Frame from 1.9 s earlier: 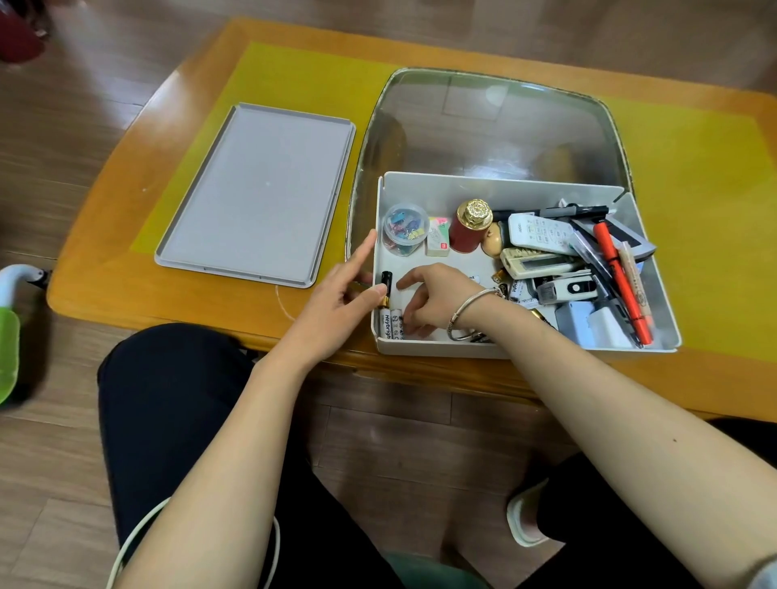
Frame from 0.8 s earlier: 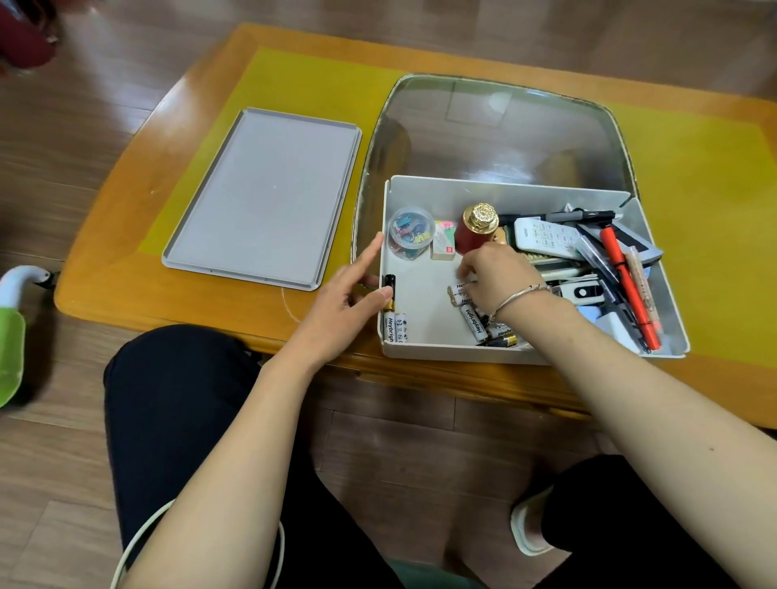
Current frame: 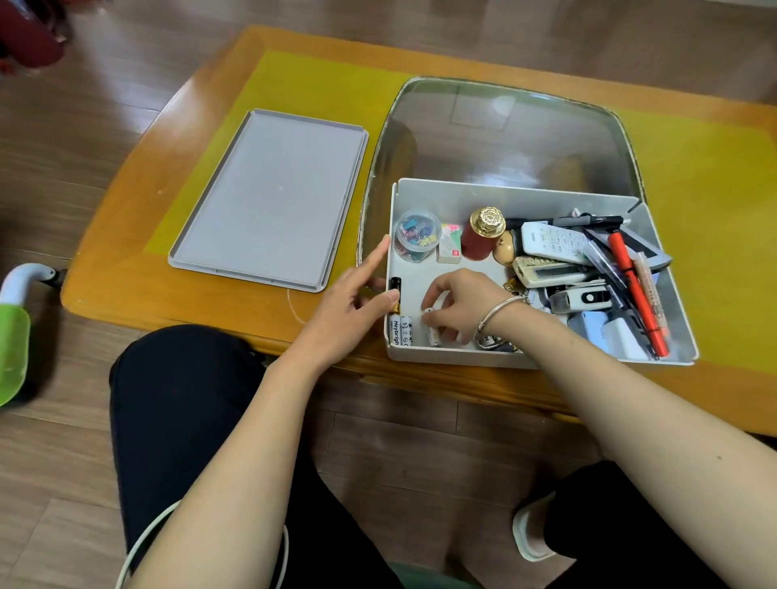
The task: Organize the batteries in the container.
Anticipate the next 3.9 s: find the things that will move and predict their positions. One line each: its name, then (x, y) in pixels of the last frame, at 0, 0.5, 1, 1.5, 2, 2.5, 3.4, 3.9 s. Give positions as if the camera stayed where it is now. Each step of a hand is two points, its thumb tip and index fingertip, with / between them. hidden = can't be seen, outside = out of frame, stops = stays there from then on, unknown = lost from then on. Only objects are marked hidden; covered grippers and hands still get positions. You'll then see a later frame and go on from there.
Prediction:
white battery: (433, 329) (417, 331) stops
white battery with beige label: hidden hidden (475, 304) (463, 315) (429, 328) stops
white battery: (480, 328) (480, 328) (480, 328) hidden hidden hidden (472, 306) (440, 332)
right hand: (421, 315)/(425, 311) (426, 334)/(417, 308) (475, 318)/(493, 315) (459, 314)/(474, 325) (434, 333)/(432, 311) (432, 340)/(419, 307) (481, 303)/(470, 296) (439, 342)/(441, 315)

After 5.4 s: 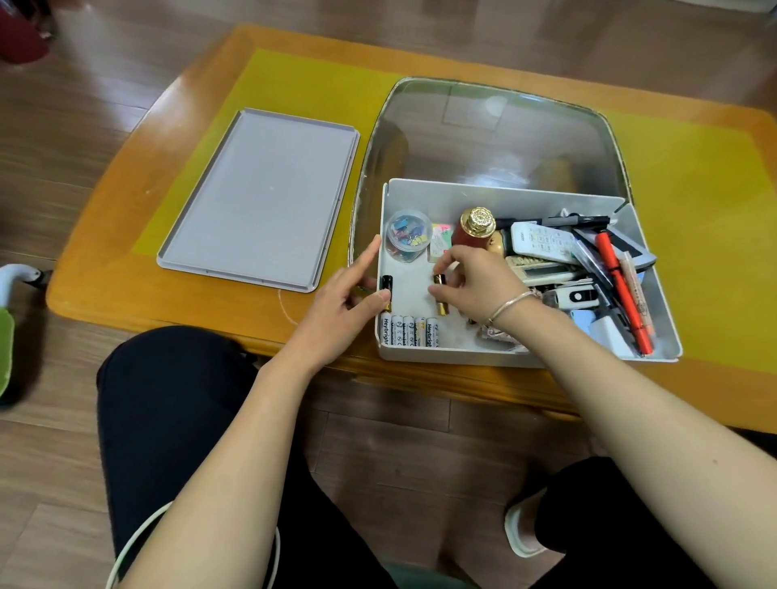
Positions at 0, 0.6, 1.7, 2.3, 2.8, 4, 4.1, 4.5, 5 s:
black and gold battery: (441, 294) (397, 296) stops
white battery: hidden hidden (501, 344) (491, 336) (474, 306) (442, 332) stops
white battery: hidden hidden (519, 345) (519, 345) (519, 345) (519, 345) (519, 345) (508, 342) (475, 323)
right hand: (428, 286)/(436, 276) (417, 289)/(409, 269) (467, 310)/(462, 293) (491, 337)/(501, 327) (476, 309)/(478, 304) (491, 321)/(480, 309) (507, 330)/(504, 321) (512, 343)/(513, 340) (471, 322)/(459, 308)

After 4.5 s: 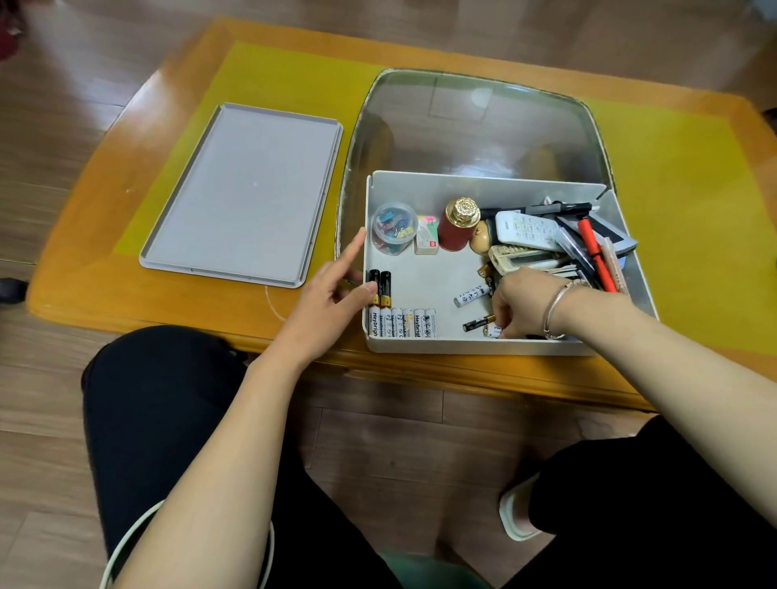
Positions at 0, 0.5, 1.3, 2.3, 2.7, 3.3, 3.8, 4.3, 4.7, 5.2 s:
white battery: (495, 330) (462, 313) (442, 323) stops
black and gold battery: hidden hidden hidden (493, 321) (479, 321) (470, 312) (419, 265) (395, 286) stops
black and gold battery: (478, 323) hidden hidden hidden (471, 327) (463, 318) (426, 284) (412, 296) stops
right hand: (500, 332)/(501, 329) (458, 312)/(447, 298) (462, 325)/(448, 304) (504, 333)/(491, 332) (475, 329)/(487, 310) (465, 327)/(480, 320) (419, 268)/(434, 266) (400, 285)/(402, 266) (400, 276)/(394, 274) (400, 273)/(401, 276)

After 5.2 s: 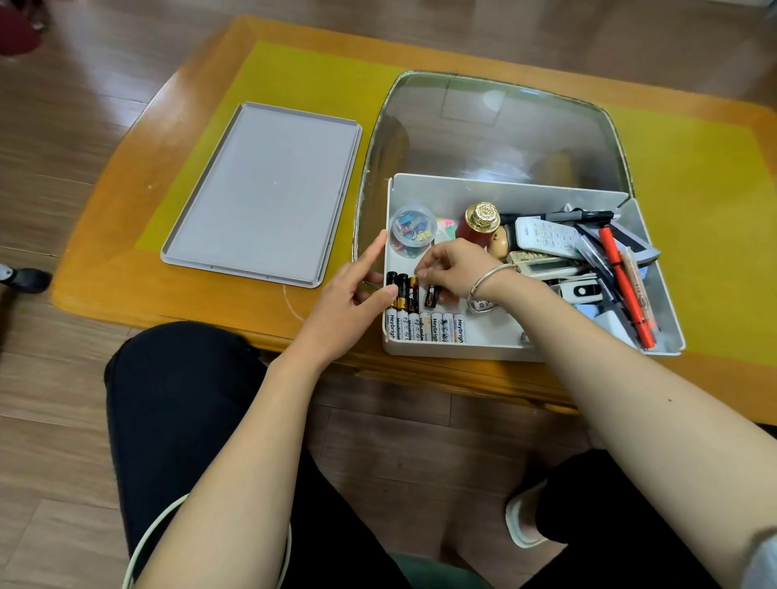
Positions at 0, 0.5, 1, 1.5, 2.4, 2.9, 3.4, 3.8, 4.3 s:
white battery: (482, 305) (482, 305) (482, 305) (486, 307) (515, 310) (527, 328) (530, 329) (493, 299) (491, 315)
white battery: (536, 338) (536, 338) (536, 338) (536, 338) (536, 338) (528, 338) (529, 340) (485, 310) (489, 327)
right hand: (418, 276)/(419, 279) (436, 292)/(425, 276) (483, 281)/(465, 263) (520, 313)/(489, 296) (513, 314)/(497, 305) (517, 328)/(542, 331) (534, 328)/(541, 328) (494, 308)/(498, 297) (501, 332)/(525, 326)

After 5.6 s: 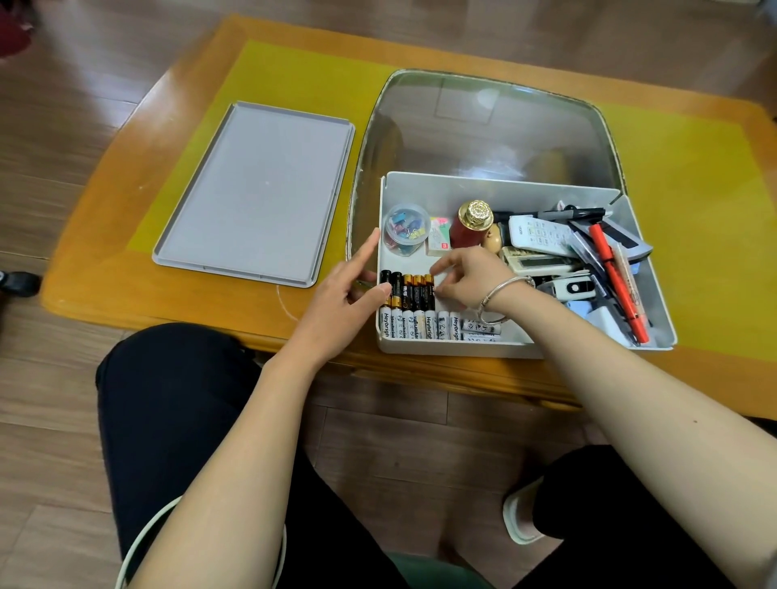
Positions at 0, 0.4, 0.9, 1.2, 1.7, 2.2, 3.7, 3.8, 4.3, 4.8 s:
white battery: (478, 327) (471, 325) (483, 309) (474, 279) (471, 275) (439, 291) stops
white battery: (481, 338) (473, 336) (479, 320) (468, 289) (464, 282) (450, 289) (454, 299) (454, 299) (450, 290) (451, 290)
black and gold battery: hidden hidden (475, 328) (463, 295) (475, 303) (466, 329) stops
right hand: (440, 286)/(431, 273) (475, 333)/(477, 315) (481, 330)/(505, 319) (463, 303)/(492, 300) (462, 279)/(473, 267) (447, 294)/(439, 273) (468, 291)/(449, 270) (471, 294)/(452, 272) (452, 304)/(455, 287) (521, 318)/(491, 301)

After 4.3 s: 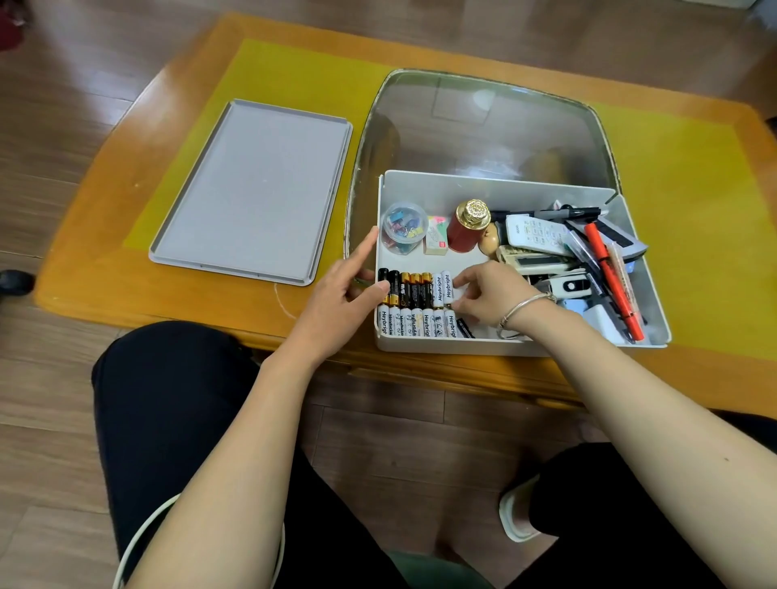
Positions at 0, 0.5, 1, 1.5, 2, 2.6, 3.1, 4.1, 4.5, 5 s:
black and gold battery: (465, 328) (465, 328) (465, 328) (465, 328) (465, 328) (467, 325) (478, 318) (478, 318) hidden hidden
black and gold battery: hidden (499, 291) (486, 306) (468, 320) (468, 320) (467, 320) (477, 310) (477, 310) hidden hidden
white battery: hidden hidden hidden (481, 293) (469, 309) (470, 312) (478, 301) (487, 284) (472, 324) (466, 322)
black and gold battery: hidden (492, 270) (492, 270) (492, 270) hidden hidden (500, 294) (517, 330) stops
left hand: (386, 277)/(376, 220) (386, 276)/(374, 219) (387, 276)/(375, 219) (387, 277)/(375, 220) (387, 277)/(375, 220) (402, 246)/(383, 201) (394, 240)/(394, 182) (393, 229)/(397, 193) (437, 273)/(465, 264) (421, 285)/(444, 282)
right hand: (450, 302)/(452, 285) (518, 316)/(488, 299) (493, 326)/(498, 308) (474, 324)/(474, 289) (480, 314)/(475, 296) (468, 340)/(474, 302) (492, 305)/(479, 286) (492, 283)/(494, 277) (476, 315)/(477, 314) (473, 308)/(467, 304)

